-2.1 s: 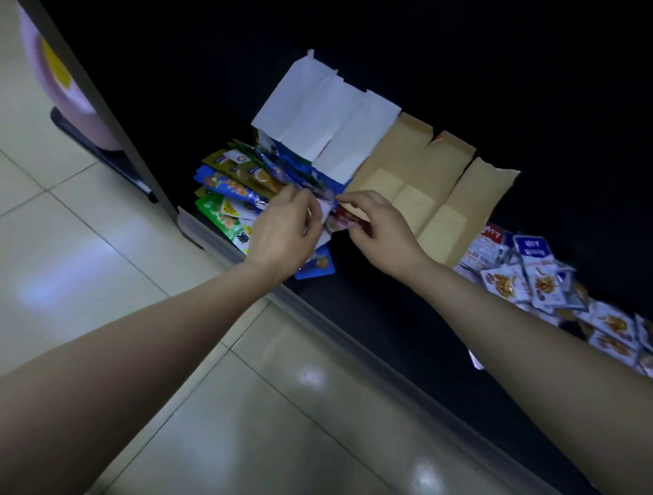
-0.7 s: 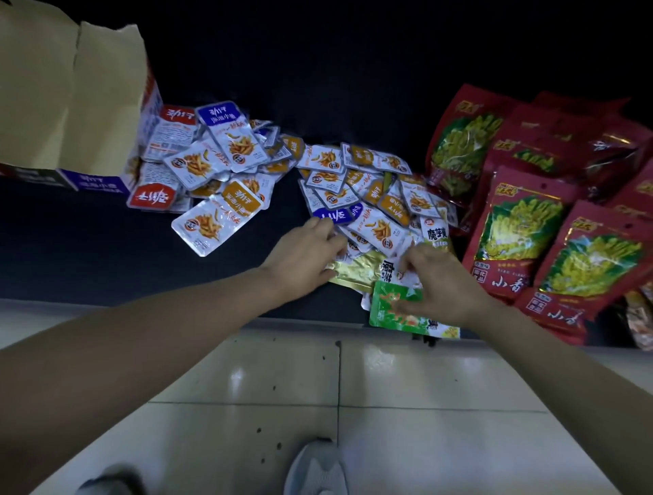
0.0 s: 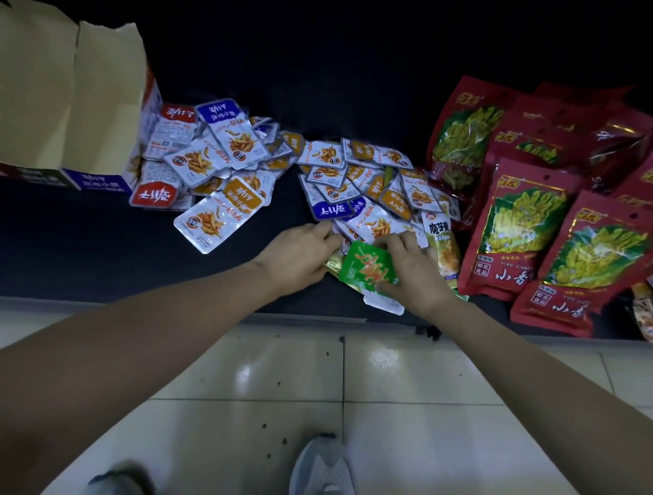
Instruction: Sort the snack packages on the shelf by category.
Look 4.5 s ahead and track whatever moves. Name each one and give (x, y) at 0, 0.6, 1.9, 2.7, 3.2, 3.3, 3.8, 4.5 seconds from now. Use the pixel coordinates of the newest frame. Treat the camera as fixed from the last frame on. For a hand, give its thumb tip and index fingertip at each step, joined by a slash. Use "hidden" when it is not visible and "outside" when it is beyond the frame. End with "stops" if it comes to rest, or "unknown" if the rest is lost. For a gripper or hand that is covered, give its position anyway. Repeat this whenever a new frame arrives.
green konjac snack packet: (368, 268) (359, 261) (312, 222) (181, 189) outside outside outside hidden
gold and white konjac packet: (338, 264) hidden (324, 242) (242, 259) outside outside hidden hidden
gold and white konjac packet: (442, 245) (442, 245) (422, 234) (213, 201) outside outside outside outside
left hand: (327, 262)/(336, 241) (329, 249)/(321, 244) (324, 244)/(324, 241) (236, 186)/(247, 194) outside outside outside outside
right hand: (373, 282)/(376, 240) (352, 289)/(354, 253) (426, 243)/(451, 215) (258, 219)/(263, 213) outside outside outside outside

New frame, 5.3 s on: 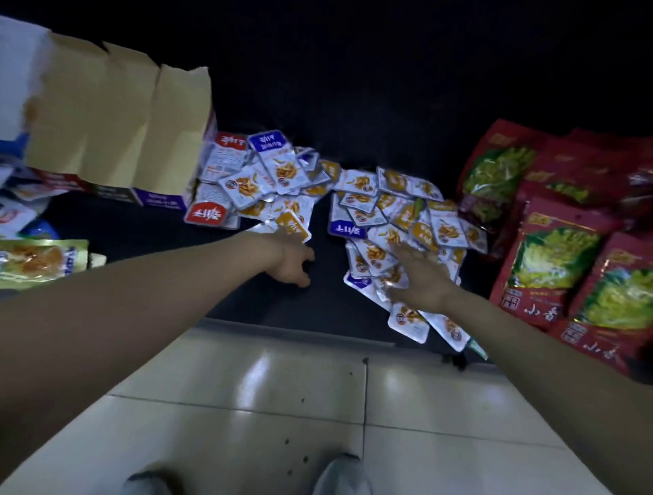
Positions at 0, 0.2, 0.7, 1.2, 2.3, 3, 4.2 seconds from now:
purple and white fish snack packet: (344, 218) (338, 226) (328, 230) (309, 204) (291, 239) (306, 254) (341, 255)
bunch of purple fish snack packets: hidden hidden hidden (349, 235) (333, 226) (332, 242) (378, 263)
left hand: (310, 278)/(311, 254) (330, 240)/(317, 232) (320, 253)/(328, 224) (294, 191)/(292, 196) (282, 239)/(281, 215) (301, 248)/(295, 237) (343, 271)/(334, 222)
right hand: (383, 289)/(391, 240) (384, 279)/(385, 234) (366, 271)/(374, 231) (355, 256)/(361, 221) (348, 243)/(348, 210) (320, 273)/(315, 242) (366, 260)/(374, 255)

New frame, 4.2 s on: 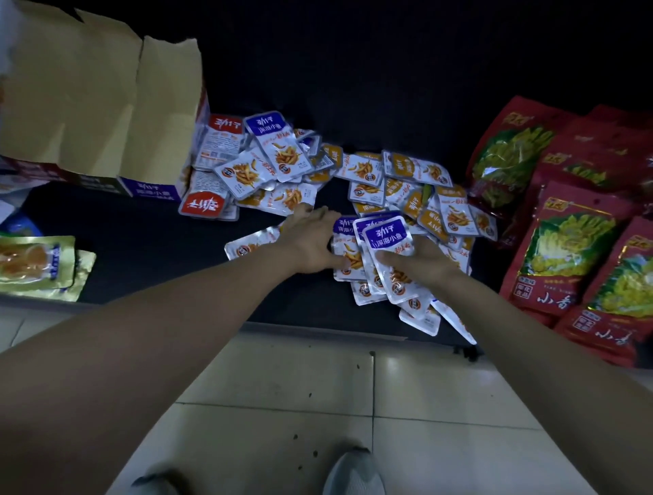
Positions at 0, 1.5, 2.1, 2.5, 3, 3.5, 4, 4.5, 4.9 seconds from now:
bunch of purple fish snack packets: (388, 253) (276, 143) (229, 136) stops
orange and white fish snack packet: (253, 244) (253, 244) (272, 254) (252, 245) stops
left hand: (350, 262)/(339, 210) (225, 183)/(225, 153) (292, 238)/(301, 220) (320, 271)/(339, 251) (371, 303)/(406, 282) (356, 281)/(387, 261) (347, 273)/(347, 268) (332, 252)/(334, 250) (305, 248)/(312, 234)
right hand: (375, 250)/(382, 244) (280, 154)/(283, 150) (344, 216)/(344, 198) (371, 261)/(378, 228) (457, 311)/(462, 280) (417, 293)/(407, 254) (412, 270)/(418, 229) (403, 261)/(405, 223) (356, 264)/(358, 224)

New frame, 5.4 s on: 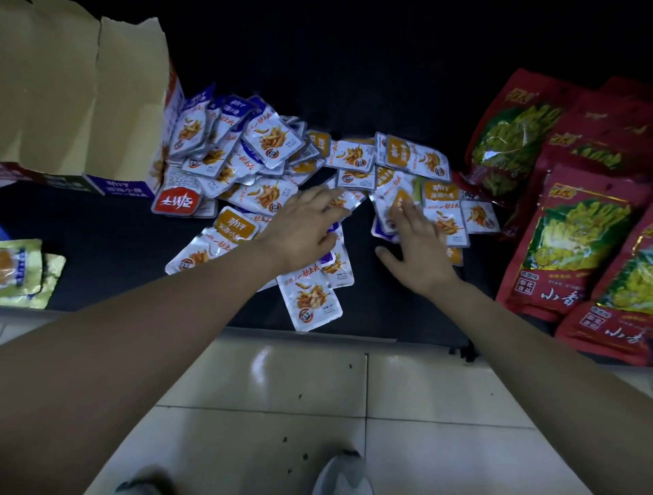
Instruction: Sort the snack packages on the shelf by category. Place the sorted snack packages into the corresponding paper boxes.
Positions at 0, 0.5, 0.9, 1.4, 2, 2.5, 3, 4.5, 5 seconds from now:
gold and white konjac packet: hidden (417, 194) (417, 194) (420, 209) (412, 219) (404, 209) (77, 242) (43, 208) (43, 208)
left hand: (335, 230)/(350, 204) (362, 235)/(349, 230) (365, 230)/(368, 207) (383, 231)/(394, 206) (370, 237)/(378, 227) (375, 159)/(350, 130) outside (308, 219)/(319, 173) (306, 222)/(301, 206)
right hand: (379, 242)/(393, 205) (408, 242)/(417, 216) (391, 246)/(391, 214) (412, 232)/(406, 212) (415, 238)/(439, 217) (415, 203)/(413, 207) (118, 224)/(103, 209) (337, 224)/(334, 198) (385, 205)/(395, 180)

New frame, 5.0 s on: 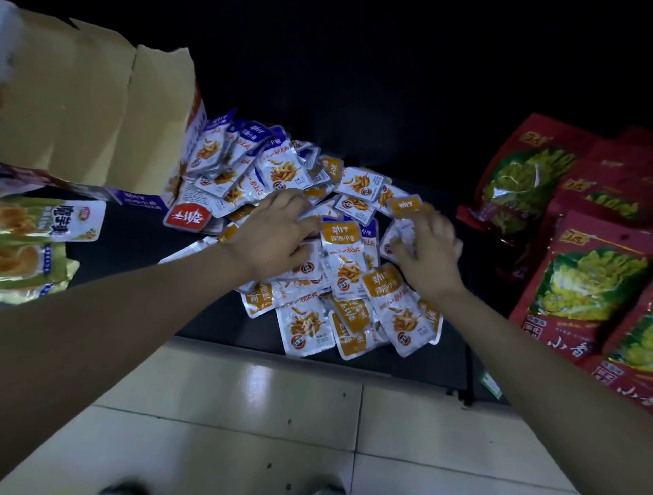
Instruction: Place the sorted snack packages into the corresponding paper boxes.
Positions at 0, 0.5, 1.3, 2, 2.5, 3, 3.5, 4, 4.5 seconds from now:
stack of orange fish snack packets: hidden hidden (328, 279) (349, 292) (419, 254) (394, 262) (413, 272) (425, 268) (453, 260)
orange and white fish snack packet: hidden hidden hidden (324, 330) (324, 330) (324, 330) (337, 302) (367, 243) (380, 259)
left hand: (309, 246)/(306, 230) (305, 249)/(322, 218) (313, 295)/(325, 249) (326, 289)/(341, 240) (355, 242)/(343, 242) (361, 249)/(358, 244) (347, 288)/(348, 273) (346, 243)/(341, 222) (369, 255)/(368, 251)
right hand: (390, 235)/(403, 211) (337, 266)/(344, 224) (329, 293)/(339, 268) (359, 280)/(369, 258) (415, 253)/(410, 249) (389, 272)/(398, 254) (402, 282)/(394, 273) (413, 275)/(405, 270) (436, 266)/(430, 260)

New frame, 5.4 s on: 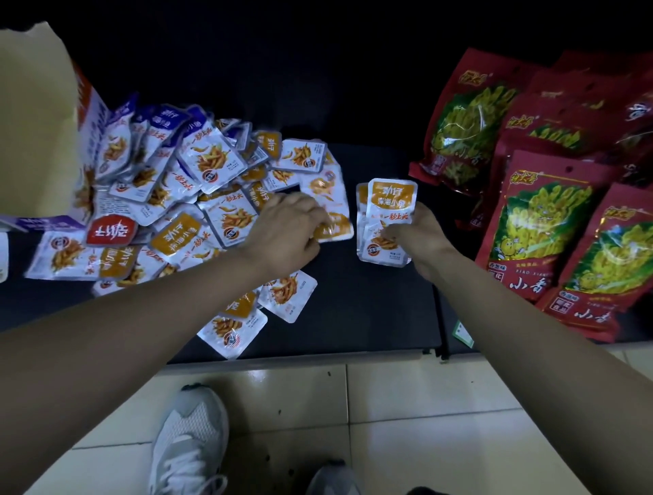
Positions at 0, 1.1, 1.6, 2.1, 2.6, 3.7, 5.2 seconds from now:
stack of orange fish snack packets: (388, 221) (367, 226) (408, 202) (410, 212) (397, 212) (415, 228) (403, 231)
orange and white fish snack packet: (299, 155) (299, 155) (342, 203) (348, 216) hidden hidden hidden
orange and white fish snack packet: hidden hidden (314, 178) (342, 179) (346, 204) (359, 216) hidden
purple and white fish snack packet: hidden hidden hidden hidden hidden (285, 291) (328, 211)
left hand: (318, 233)/(330, 213) (333, 230)/(333, 189) (331, 237)/(337, 231) (333, 224)/(320, 204) (348, 231)/(340, 198) (355, 214)/(370, 212) (315, 232)/(304, 231)
right hand: (382, 233)/(380, 213) (370, 235)/(375, 220) (397, 212)/(391, 202) (396, 224)/(394, 214) (379, 221)/(387, 214) (401, 242)/(396, 229) (390, 248)/(384, 234)

